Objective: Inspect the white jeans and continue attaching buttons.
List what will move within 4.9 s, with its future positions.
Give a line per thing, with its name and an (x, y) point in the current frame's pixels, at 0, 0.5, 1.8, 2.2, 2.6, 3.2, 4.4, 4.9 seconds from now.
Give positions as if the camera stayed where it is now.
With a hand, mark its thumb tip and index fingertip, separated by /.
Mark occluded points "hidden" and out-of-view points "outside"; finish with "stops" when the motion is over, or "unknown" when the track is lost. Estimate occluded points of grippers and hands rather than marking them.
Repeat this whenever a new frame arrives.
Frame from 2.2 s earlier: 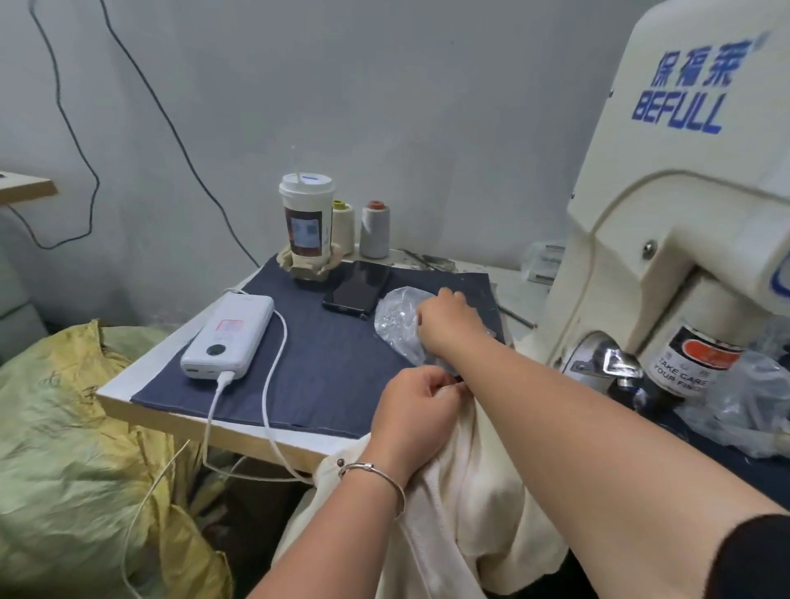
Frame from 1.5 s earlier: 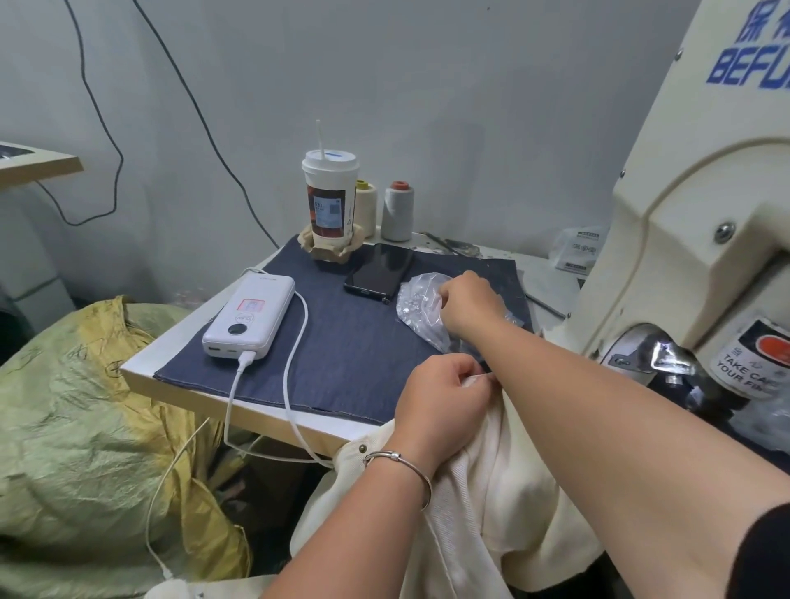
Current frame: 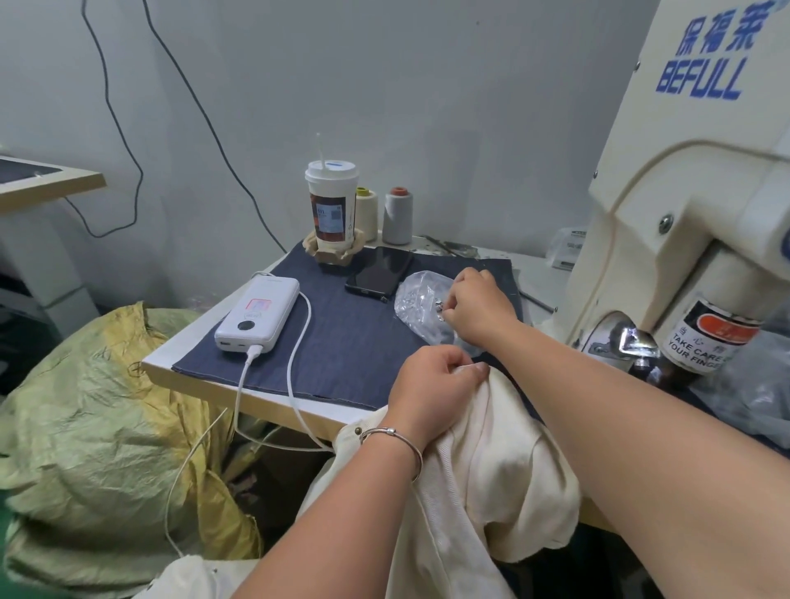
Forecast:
white jeans: (467, 494) (464, 509) (469, 514) (468, 514) (466, 514) (466, 515) outside outside
small metal button: (439, 305) hidden (759, 481) (721, 452) (677, 419) (650, 423) outside hidden
left hand: (480, 360)/(470, 386) (470, 369)/(478, 390) (481, 368)/(475, 390) (483, 367)/(477, 391) (479, 366)/(475, 390) (479, 366)/(481, 391) outside (679, 479)/(618, 501)
right hand: (448, 303)/(457, 298) (463, 331)/(461, 338) (757, 461)/(751, 475) (741, 466)/(746, 479) (666, 417)/(682, 426) (638, 418)/(647, 418) outside outside

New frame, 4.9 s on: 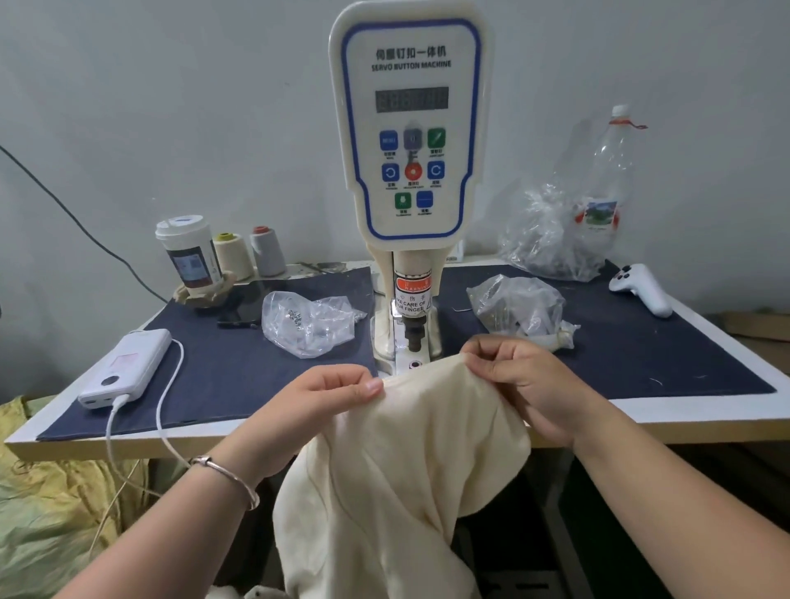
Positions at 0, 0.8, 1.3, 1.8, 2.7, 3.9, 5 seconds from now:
white jeans: (389, 475) (400, 442) (397, 448) (393, 446) (390, 449) outside (145, 530)
left hand: (387, 385)/(364, 413) (385, 369)/(360, 387) (380, 377)/(358, 389) (379, 377)/(362, 391) (371, 387)/(348, 404) (355, 555)/(380, 460) outside
right hand: (460, 362)/(465, 370) (449, 366)/(449, 377) (449, 367)/(449, 377) (451, 369)/(449, 379) (453, 367)/(462, 379) (585, 344)/(632, 385) (45, 501)/(83, 456)

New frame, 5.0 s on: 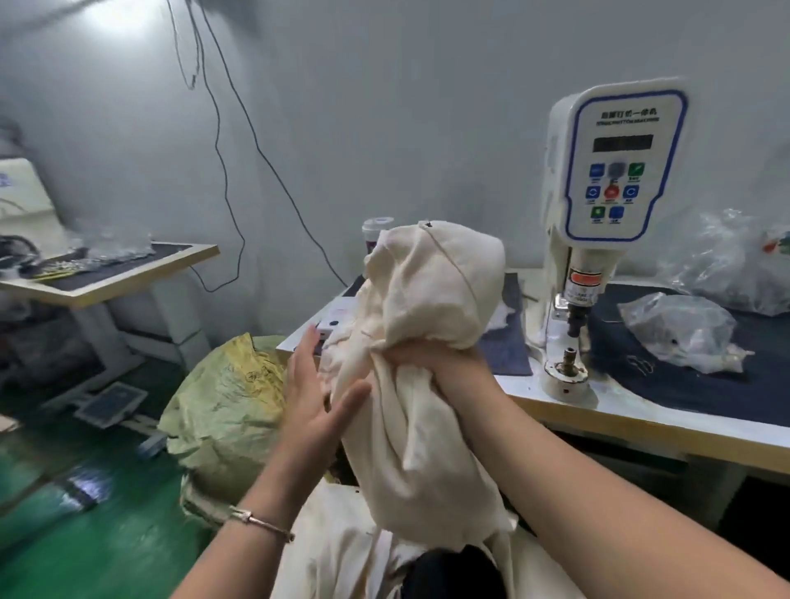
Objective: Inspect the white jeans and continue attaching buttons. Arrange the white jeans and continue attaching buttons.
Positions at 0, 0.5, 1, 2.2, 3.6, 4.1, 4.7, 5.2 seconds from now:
white jeans: (420, 383) (284, 288) (171, 378) outside outside (434, 556) stops
left hand: (374, 385)/(328, 323) (396, 398)/(410, 422) (3, 285)/(22, 299) outside outside (634, 473)/(628, 486) outside outside
right hand: (383, 351)/(391, 337) (271, 237)/(273, 239) (253, 341)/(247, 337) (294, 541)/(291, 532) (290, 580)/(280, 584) (630, 472)/(657, 483) outside outside

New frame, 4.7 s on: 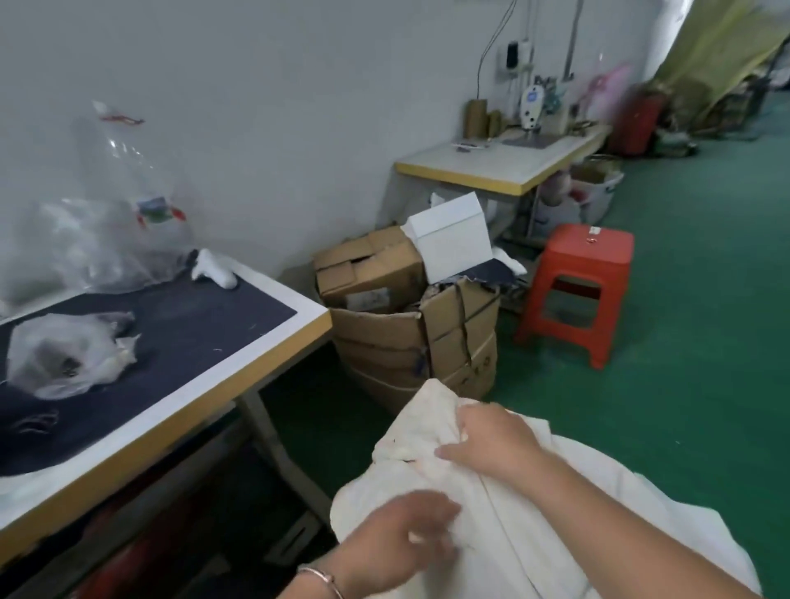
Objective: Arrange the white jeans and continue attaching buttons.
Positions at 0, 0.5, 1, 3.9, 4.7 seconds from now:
white jeans: (494, 519) (441, 481) (413, 412) hidden hidden
left hand: (455, 533)/(463, 497) (392, 461)/(396, 474) (299, 414)/(360, 427) unknown
right hand: (428, 446)/(454, 432) (430, 397)/(432, 395) unknown

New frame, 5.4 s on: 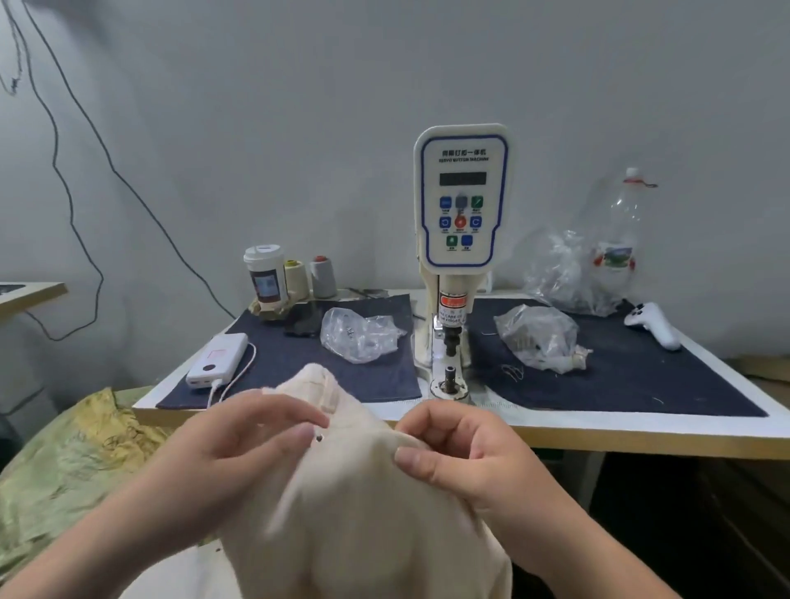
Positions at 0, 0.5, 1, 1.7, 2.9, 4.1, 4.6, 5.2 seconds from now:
white jeans: (358, 513) (320, 486) (290, 402) (363, 417) (361, 421) (363, 422) (362, 427) (365, 429)
left hand: (312, 413)/(333, 417) (327, 407)/(280, 430) (273, 294)/(279, 310) (361, 352)/(356, 367) (369, 356)/(366, 371) stops
right hand: (389, 462)/(394, 461) (396, 415)/(394, 394) (549, 350)/(537, 350) (527, 347)/(530, 353) (485, 359)/(482, 353) (446, 364)/(449, 352) (463, 366)/(459, 349) (383, 367)/(380, 362)

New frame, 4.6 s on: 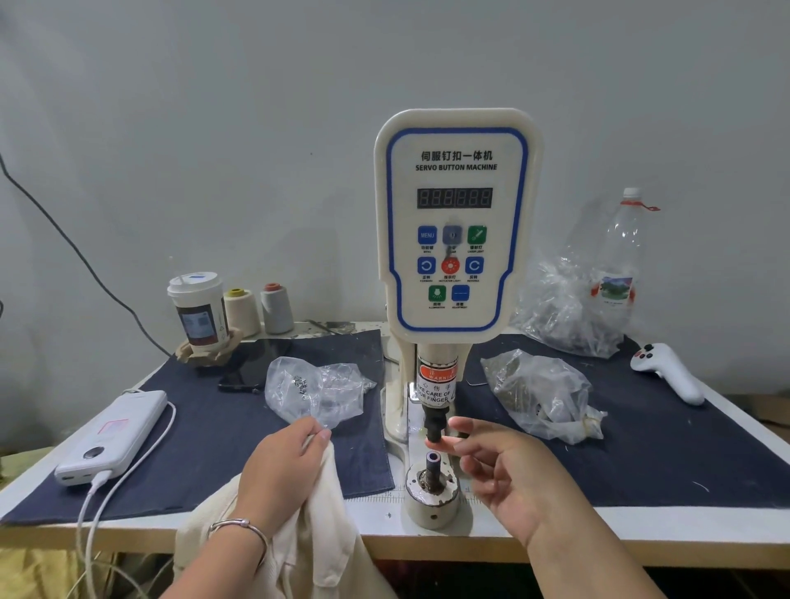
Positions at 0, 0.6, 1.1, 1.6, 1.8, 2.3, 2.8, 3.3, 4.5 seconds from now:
white jeans: (309, 543) (313, 546) (290, 517) (284, 513) (283, 514) (282, 514) (287, 533) (295, 559) (303, 568)
small metal button: hidden hidden hidden hidden hidden hidden (290, 377) (433, 489) (431, 451)
left hand: (320, 426)/(315, 451) (319, 426)/(314, 449) (284, 415)/(279, 441) (280, 416)/(275, 441) (280, 417)/(274, 440) (280, 417)/(273, 439) (275, 413)/(276, 440) (283, 415)/(280, 441) (287, 415)/(279, 444)
right hand: (452, 458)/(445, 430) (335, 472)/(329, 470) (310, 386)/(302, 382) (310, 401)/(307, 384) (311, 395)/(305, 384) (302, 380)/(296, 384) (293, 368)/(295, 373) (427, 493)/(420, 499) (433, 451)/(435, 449)

